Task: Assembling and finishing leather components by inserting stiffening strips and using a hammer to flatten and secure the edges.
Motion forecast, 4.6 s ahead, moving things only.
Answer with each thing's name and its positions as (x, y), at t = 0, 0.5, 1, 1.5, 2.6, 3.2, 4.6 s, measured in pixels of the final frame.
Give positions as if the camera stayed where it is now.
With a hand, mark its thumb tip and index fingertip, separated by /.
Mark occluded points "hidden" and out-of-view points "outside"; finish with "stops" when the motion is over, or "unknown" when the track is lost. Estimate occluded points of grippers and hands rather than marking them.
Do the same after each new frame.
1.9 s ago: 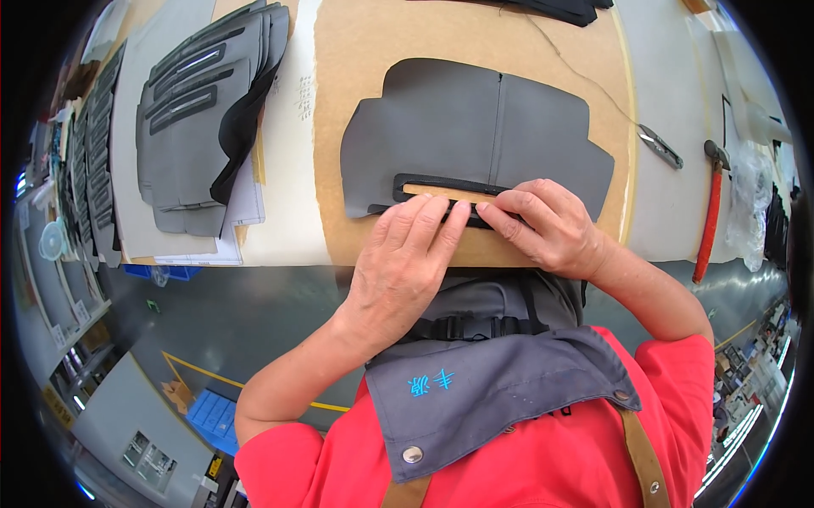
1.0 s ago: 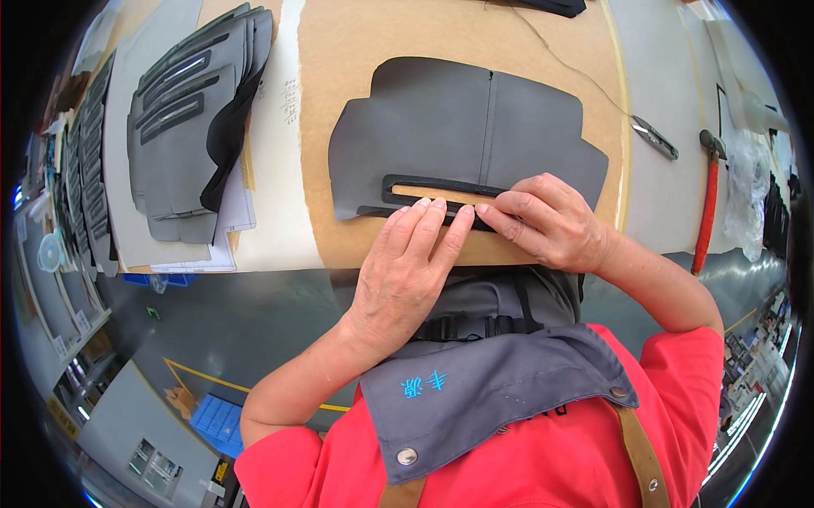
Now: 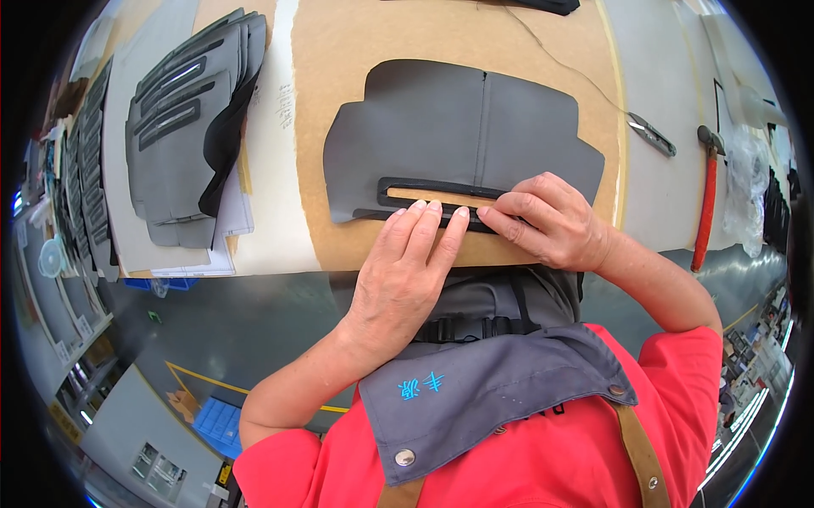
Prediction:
left hand: (423, 254)/(462, 212) (411, 259)/(467, 217) (417, 251)/(468, 210) (434, 251)/(470, 209) (455, 252)/(484, 211) (474, 256)/(497, 213) (472, 268)/(517, 227)
right hand: (513, 231)/(491, 210) (509, 234)/(490, 213) (509, 223)/(490, 207) (515, 228)/(494, 212) (530, 228)/(510, 210) (539, 228)/(522, 218) (553, 249)/(537, 230)

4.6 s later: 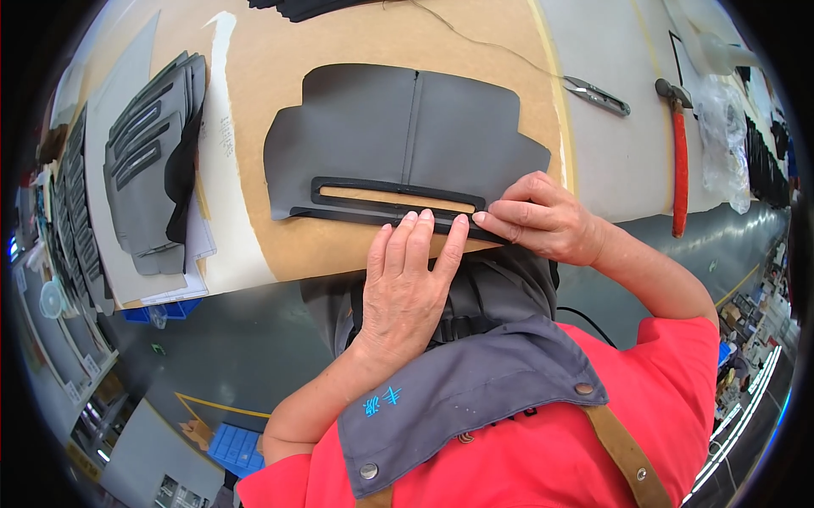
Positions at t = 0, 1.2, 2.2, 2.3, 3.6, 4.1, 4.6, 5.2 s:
gray and black slotted leather panel: (407, 142) (405, 119) (405, 119) (405, 119) (403, 120) (405, 124) (407, 140) outside
red-handled hammer: (680, 144) (680, 138) (511, 195) (508, 220) (675, 111) stops
left hand: (424, 263)/(461, 216) (418, 241)/(403, 193) (393, 215)/(381, 178) (394, 216)/(381, 179) (396, 218)/(409, 179) (393, 222)/(406, 183) (412, 243)/(406, 200) outside
right hand: (508, 233)/(483, 216) (669, 132)/(680, 133) (508, 189)/(487, 136) (509, 199)/(499, 146) (517, 184)/(502, 151) (522, 196)/(496, 165) (511, 227)/(510, 191) outside

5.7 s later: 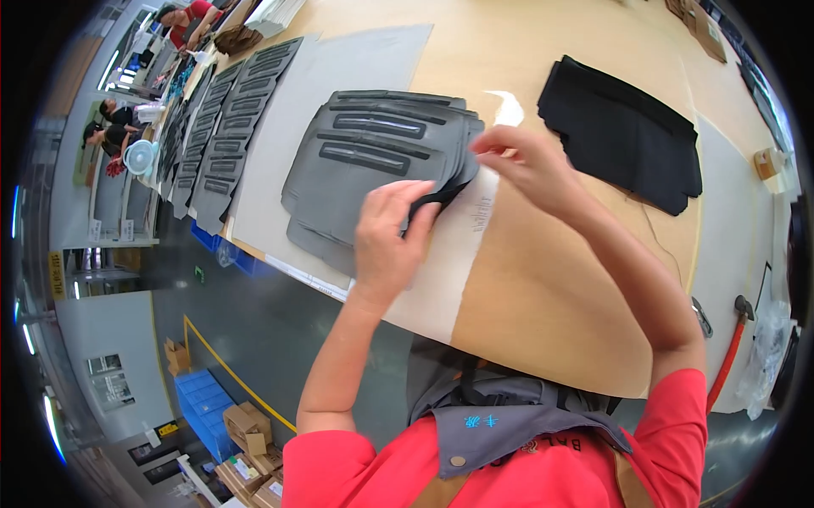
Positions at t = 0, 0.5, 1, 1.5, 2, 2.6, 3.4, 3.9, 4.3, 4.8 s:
gray and black slotted leather panel: (361, 179) (361, 187) (567, 306) (567, 319) (569, 320) (566, 325) (560, 320) (556, 319) stops
left hand: (437, 209)/(433, 186) (435, 280)/(437, 265) (532, 303)/(539, 278) (535, 287)/(546, 245) (538, 294)/(547, 252) (539, 299)/(545, 256) (538, 272)/(548, 237) (543, 281)/(554, 249) (552, 290)/(563, 255) (562, 306)/(576, 273)
right hand: (481, 160)/(477, 150) (391, 165)/(402, 149) (648, 306)/(650, 297) (566, 248)/(570, 238) (572, 255)/(569, 243) (564, 274)/(554, 240) (576, 272)/(569, 252) (580, 281)/(572, 261) (586, 287)/(580, 274) (595, 295)/(592, 277)

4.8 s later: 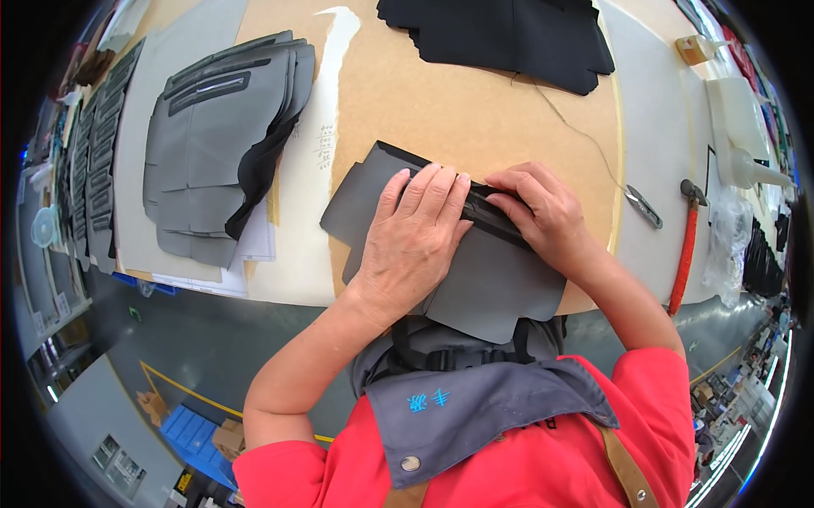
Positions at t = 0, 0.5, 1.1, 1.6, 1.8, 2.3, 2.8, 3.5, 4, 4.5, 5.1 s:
gray and black slotted leather panel: (458, 249) (453, 249) (448, 248) (448, 247) (447, 248) (453, 252) (475, 257) (482, 234) (487, 248) stops
metal thread snips: (644, 207) (644, 207) (644, 207) (644, 207) (644, 207) (644, 207) (630, 194) (566, 175) (517, 194) (508, 199) (506, 232)
left hand: (462, 224)/(468, 181) (471, 231)/(483, 190) (481, 242)/(487, 198) (502, 249)/(503, 201) (506, 253)/(508, 206) (512, 248)/(519, 210) (428, 216)/(422, 191) (452, 209)/(451, 201) (445, 224)/(445, 230) (456, 217)/(454, 225) (445, 212)/(451, 216)
right hand: (502, 202)/(490, 181) (513, 217)/(496, 184) (525, 225)/(504, 206) (544, 230)/(530, 206) (548, 231)/(533, 218) (565, 235)/(542, 218) (602, 185)/(610, 161) (553, 187)/(534, 181) (510, 204)/(504, 203) (497, 212)/(498, 205) (518, 242)/(518, 210)

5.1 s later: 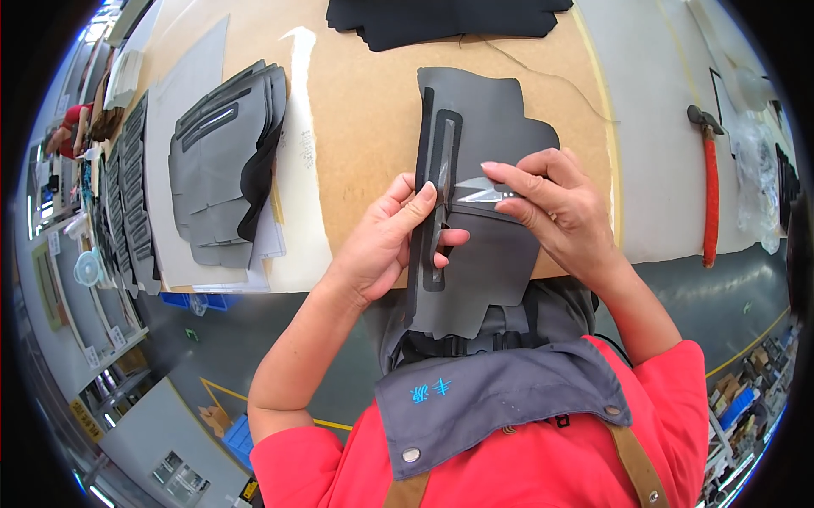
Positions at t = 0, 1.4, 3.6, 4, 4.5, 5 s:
gray and black slotted leather panel: (481, 212) (486, 212) (479, 204) (488, 215) (492, 216) (489, 196)
metal thread snips: (490, 192) (472, 207) (651, 161) stops
left hand: (424, 184)/(436, 187) (426, 189)/(440, 187) (125, 479)/(91, 430) (464, 169)/(478, 130) (468, 158)/(503, 125) (386, 210)/(373, 162)
right hand: (501, 199)/(491, 165) (501, 219)/(483, 189) (484, 94)/(485, 67) (522, 128)/(520, 104) (530, 120)/(523, 78) (558, 118)/(548, 109)

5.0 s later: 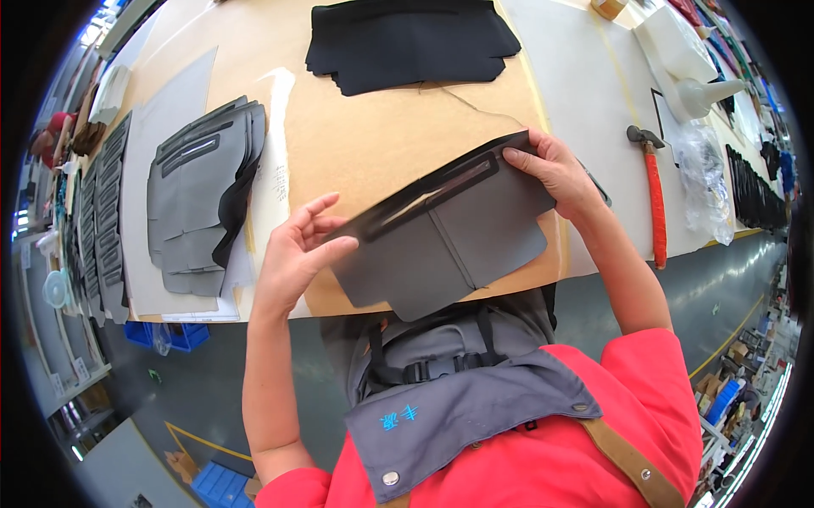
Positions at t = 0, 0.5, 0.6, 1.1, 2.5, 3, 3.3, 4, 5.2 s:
gray and black slotted leather panel: (443, 229) (446, 231) (439, 230) (472, 276) (430, 250) stops
left hand: (349, 243)/(337, 199) (378, 227)/(371, 211) (367, 227)/(361, 209) (352, 273)/(361, 215) (347, 235)/(345, 221) (350, 236)/(349, 225) (350, 235)/(349, 226) (360, 227)/(352, 231) (370, 209)/(355, 198)
right hand: (503, 153)/(494, 146) (510, 170)/(508, 158) (502, 171)/(498, 161) (562, 212)/(533, 202) (490, 197)/(503, 196) (500, 198)/(506, 201) (500, 199)/(506, 201) (498, 197)/(511, 193) (403, 221)/(409, 209)

